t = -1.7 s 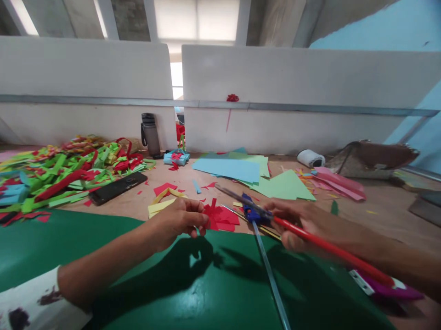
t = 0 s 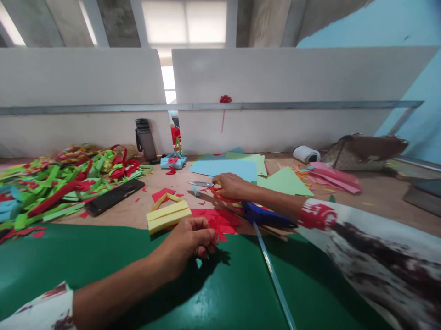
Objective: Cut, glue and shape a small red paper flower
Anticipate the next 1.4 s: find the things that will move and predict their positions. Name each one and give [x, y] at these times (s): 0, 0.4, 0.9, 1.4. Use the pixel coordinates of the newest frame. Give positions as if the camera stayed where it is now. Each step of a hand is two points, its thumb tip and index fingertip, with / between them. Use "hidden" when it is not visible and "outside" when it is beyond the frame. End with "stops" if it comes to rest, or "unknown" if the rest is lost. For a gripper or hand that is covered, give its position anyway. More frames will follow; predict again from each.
scissors with red and yellow handles: [214, 188] [204, 192] [209, 193] [209, 193]
small red paper flower: [217, 228] [217, 224] [225, 226] [230, 232]
left hand: [220, 234]/[212, 238] [218, 230]/[210, 233] [228, 235]/[224, 237] [232, 236]/[230, 236]
right hand: [212, 192]/[212, 186] [206, 190]/[208, 192] [228, 229]/[232, 235] [239, 236]/[242, 245]

